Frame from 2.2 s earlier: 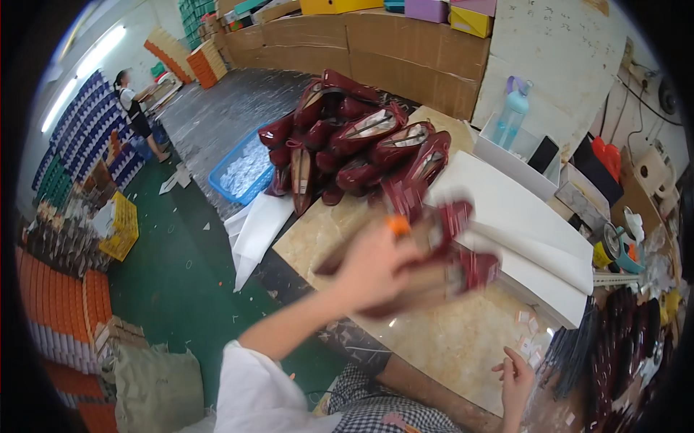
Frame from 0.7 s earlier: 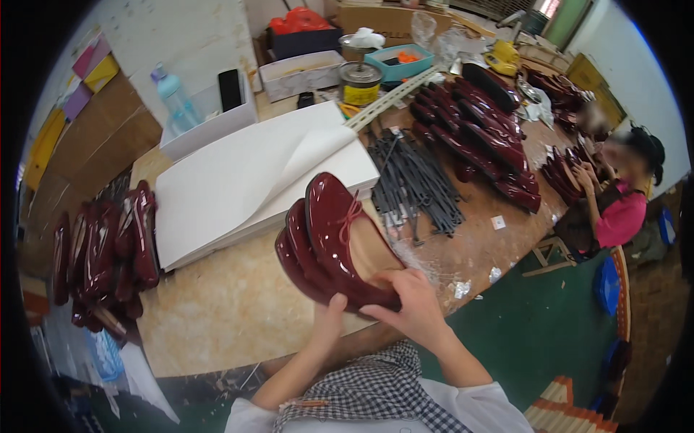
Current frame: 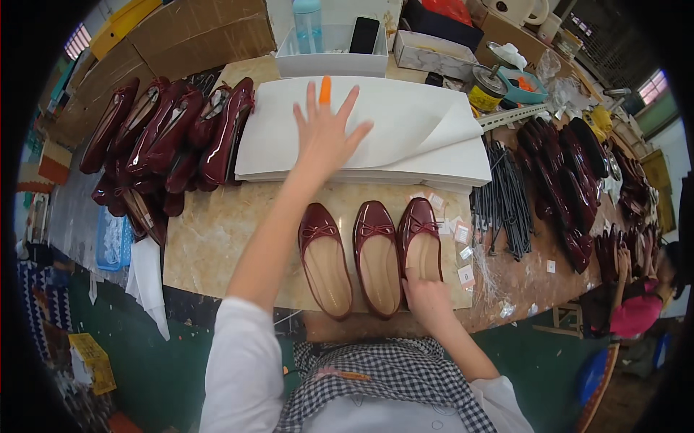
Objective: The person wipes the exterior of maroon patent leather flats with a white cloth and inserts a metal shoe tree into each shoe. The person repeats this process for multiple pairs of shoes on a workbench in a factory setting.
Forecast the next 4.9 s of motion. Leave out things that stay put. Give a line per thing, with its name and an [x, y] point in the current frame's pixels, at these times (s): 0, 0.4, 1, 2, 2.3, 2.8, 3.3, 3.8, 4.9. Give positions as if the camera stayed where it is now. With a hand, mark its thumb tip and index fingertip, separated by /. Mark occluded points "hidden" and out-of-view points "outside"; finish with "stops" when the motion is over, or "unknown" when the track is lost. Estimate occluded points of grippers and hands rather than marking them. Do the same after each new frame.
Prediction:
white tissue sheet: [358, 121] [377, 169] [453, 250] [419, 231] stops
white tissue sheet: hidden hidden [367, 131] [360, 125] [415, 221] [376, 252] [370, 251] hidden [372, 239]
white tissue sheet: hidden hidden hidden hidden [360, 130] [360, 130] [360, 130] [360, 130] [326, 249]
left hand: [351, 132]/[343, 95] [412, 237]/[407, 232] [433, 275]/[433, 255] [361, 130]/[353, 100] [421, 272]/[416, 264] [352, 235]/[359, 217] [402, 312]/[394, 308] [402, 249]/[381, 248] [325, 291]/[322, 288]
right hand: [408, 283]/[412, 272] [454, 268]/[458, 242] [438, 273]/[446, 249] [436, 258]/[444, 234] [452, 256]/[450, 233] [384, 267]/[385, 231] [377, 251]/[373, 224] [384, 237]/[390, 208] [331, 261]/[323, 247]

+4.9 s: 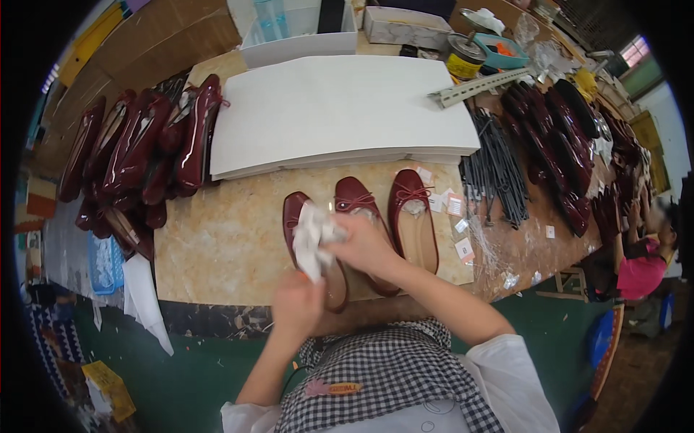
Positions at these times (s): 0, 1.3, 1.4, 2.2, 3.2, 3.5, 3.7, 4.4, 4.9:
maroon patent flat: [309, 254] [317, 254] [317, 254] [317, 254] [317, 254] [317, 254] [317, 246] [342, 214] [326, 201]
white tissue sheet: [314, 238] hidden hidden hidden [300, 238] [300, 238] [299, 234] [338, 197] [324, 186]
small black snips: hidden hidden hidden [380, 205] [470, 187] [505, 240] stops
black shoe support rod: hidden [462, 184] [464, 186] [441, 203] [435, 213] [435, 213] [443, 214] [490, 243] [362, 234]
left hand: [320, 282]/[317, 279] [342, 201]/[337, 194] [344, 200]/[338, 194] [347, 195]/[337, 197] [296, 177]/[300, 185] [263, 254]/[253, 245] [291, 265]/[276, 241] [308, 233]/[336, 225] [295, 228]/[314, 207]
right hand: [322, 250]/[312, 236] [473, 187]/[477, 190] [477, 191]/[479, 193] [395, 213]/[385, 207] [467, 204]/[470, 188] [504, 244]/[510, 234] [489, 218]/[491, 209] [497, 247]/[488, 233] [392, 273]/[383, 239]

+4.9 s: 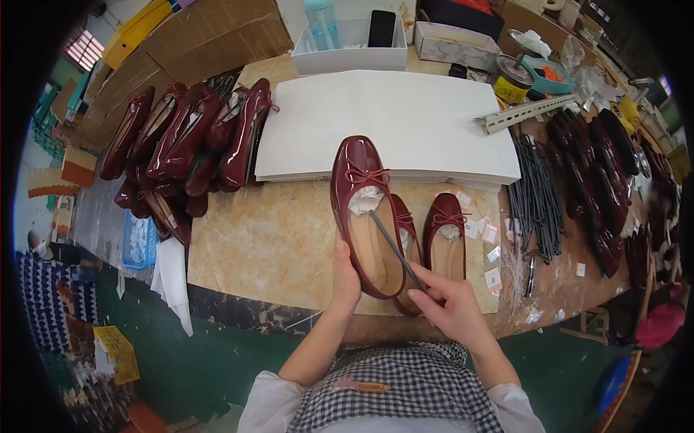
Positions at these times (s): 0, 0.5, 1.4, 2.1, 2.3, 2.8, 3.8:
maroon patent flat: [365, 216] [366, 234] [303, 255] stops
maroon patent flat: [409, 247] [409, 247] [392, 254] [377, 232] [373, 239] [334, 255] [334, 255]
maroon patent flat: [445, 244] [445, 244] [445, 244] [445, 244] [445, 244] [445, 244] [391, 226]
white tissue sheet: [448, 232] [448, 232] [448, 232] [448, 232] [448, 232] [448, 232] [394, 204]
white tissue sheet: [404, 238] [399, 237] [391, 236] [376, 221] [373, 225] [353, 236] hidden
white tissue sheet: [365, 200] [344, 212] [308, 232] stops
black shoe support rod: [397, 251] [386, 233] [295, 267] stops
black shoe support rod: hidden hidden hidden [399, 233] [391, 230] [331, 264] [331, 264]
left hand: [332, 237]/[354, 219] [345, 264]/[354, 238] [377, 258]/[399, 257] [366, 251]/[372, 236] [361, 260]/[369, 245] [413, 265]/[402, 233] [364, 242]/[372, 222]
right hand: [419, 294]/[416, 260] [391, 259]/[394, 229] [540, 217]/[543, 212] [417, 268]/[414, 244] [399, 259]/[401, 232] [508, 227]/[514, 233] [438, 281]/[436, 258]

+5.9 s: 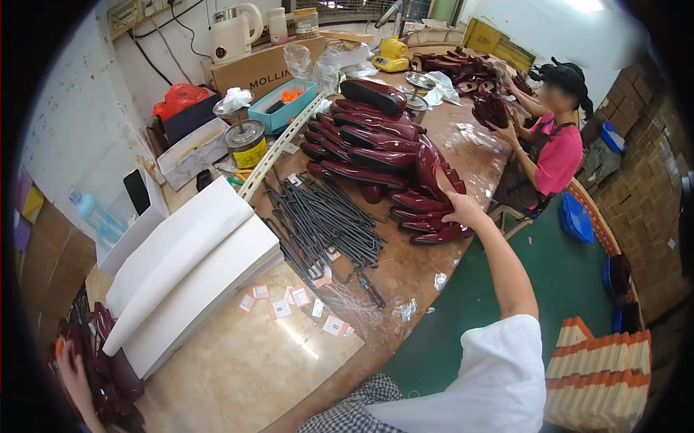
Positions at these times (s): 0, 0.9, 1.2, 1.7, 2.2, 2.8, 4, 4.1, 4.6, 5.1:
maroon patent flat with tag: hidden [234, 376] [234, 376] [234, 376] [234, 376] [234, 376] [234, 376] [239, 375] [243, 365] [204, 389]
maroon patent flat with tag: [436, 173] [233, 335] [273, 341] [251, 341] [271, 344] [273, 340] [255, 354] stops
small stack of maroon flats: [434, 227] [433, 251] stops
white tissue sheet: [179, 265] [179, 265] [169, 265] [321, 336] [306, 286] [273, 328] hidden hidden hidden [250, 334]
white tissue sheet: hidden hidden hidden [171, 286] [171, 286] [171, 286] [246, 323] [239, 338] [237, 361] [223, 359]
left hand: [82, 364]/[73, 348] [223, 398]/[201, 394] [148, 289]/[131, 272] [313, 389]/[298, 377] [299, 354]/[274, 338] [326, 369]/[300, 364] [237, 368]/[229, 352] [264, 373]/[245, 358] [308, 387]/[273, 375] [200, 423]/[217, 368]
right hand: [445, 216]/[446, 192] [262, 364]/[266, 355] [303, 375]/[290, 359] [291, 357]/[277, 343] [286, 329]/[274, 308] [261, 329]/[247, 306] [249, 336]/[237, 322] [242, 337]/[236, 327] [248, 363]/[230, 341] [227, 369]/[220, 371]

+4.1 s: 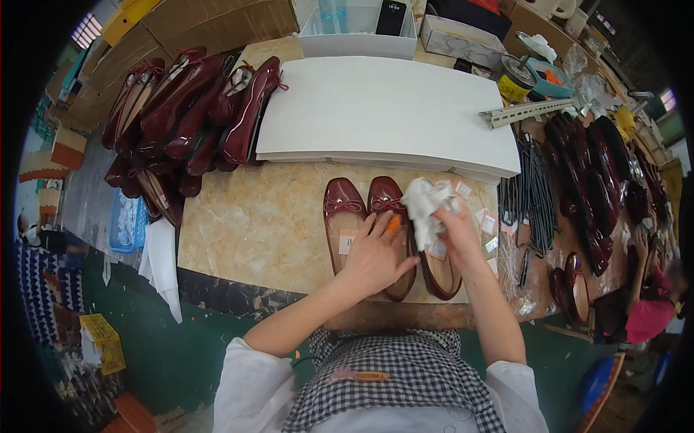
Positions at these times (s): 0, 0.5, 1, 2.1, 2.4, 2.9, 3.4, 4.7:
white tissue sheet: [427, 208] [390, 222] [388, 210] stops
white tissue sheet: [385, 110] [385, 110] [385, 110] [385, 110] [391, 109] [440, 226] [392, 201] [323, 216]
left hand: [413, 254]/[405, 227] [423, 297]/[405, 261] [363, 255]/[402, 214] [429, 321]/[452, 324] [408, 118]/[399, 85] [441, 268]/[444, 256] [358, 245]/[352, 222] [309, 246]/[344, 239]
right hand: [430, 210]/[428, 197] [395, 233]/[398, 200] [421, 225]/[397, 219] [412, 299]/[410, 284] [442, 252]/[434, 238] [460, 241]/[441, 228] [376, 227]/[375, 203] [542, 234]/[544, 239]

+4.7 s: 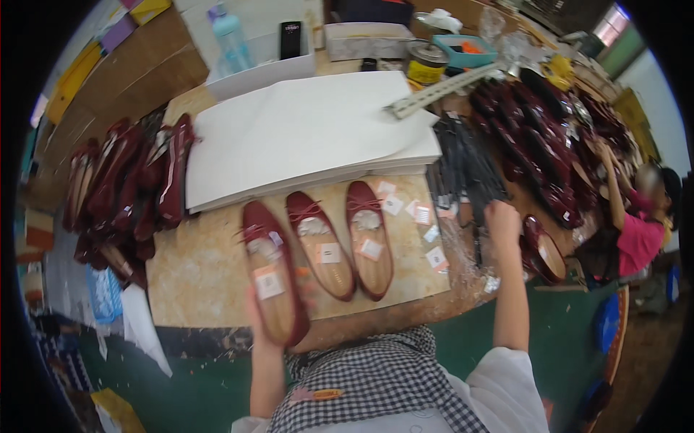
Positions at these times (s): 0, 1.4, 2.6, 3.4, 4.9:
maroon patent flat with tag: [272, 273] [228, 277] stops
maroon patent flat with tag: [321, 245] [321, 245] [308, 238] [301, 246] [275, 265]
maroon patent flat with tag: [369, 239] [369, 239] [369, 239] [369, 239] [325, 247]
white tissue sheet: [365, 220] [365, 220] [365, 220] [365, 220] [321, 221]
white tissue sheet: [313, 226] [313, 226] [306, 213] [296, 220] hidden
black shoe support rod: hidden hidden hidden [307, 234] [270, 272]
left hand: [251, 282]/[283, 267] [305, 268]/[283, 247] [276, 257]/[320, 246] [288, 277]/[307, 253] [322, 269]/[323, 241]
right hand: [490, 206]/[495, 210] [478, 203]/[485, 202] [452, 226]/[464, 213] [318, 265]/[316, 238] [353, 258]/[351, 239]

